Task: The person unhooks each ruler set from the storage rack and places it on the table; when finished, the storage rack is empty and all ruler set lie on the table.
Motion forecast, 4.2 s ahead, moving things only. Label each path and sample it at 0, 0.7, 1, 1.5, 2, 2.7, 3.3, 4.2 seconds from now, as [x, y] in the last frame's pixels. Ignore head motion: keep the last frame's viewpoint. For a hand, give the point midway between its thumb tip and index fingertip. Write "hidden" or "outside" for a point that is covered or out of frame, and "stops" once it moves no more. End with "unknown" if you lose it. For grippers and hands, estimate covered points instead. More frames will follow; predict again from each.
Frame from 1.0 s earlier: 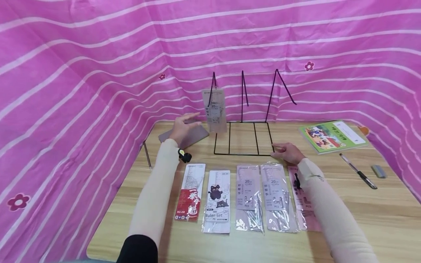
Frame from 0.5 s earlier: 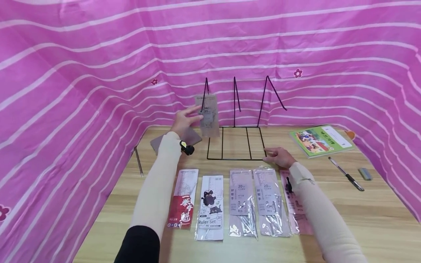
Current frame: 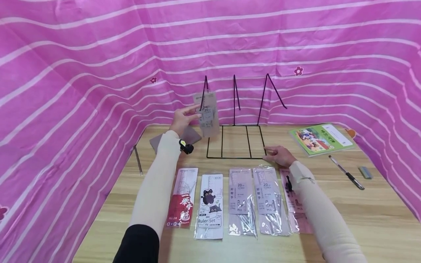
translucent packaged ruler set: [207, 115] [204, 125] [203, 129] [201, 135] [201, 141] [195, 149] [168, 178] [156, 194]
left hand: [198, 109] [195, 112] [192, 116] [191, 121] [190, 127] [183, 134] [161, 160] [152, 178]

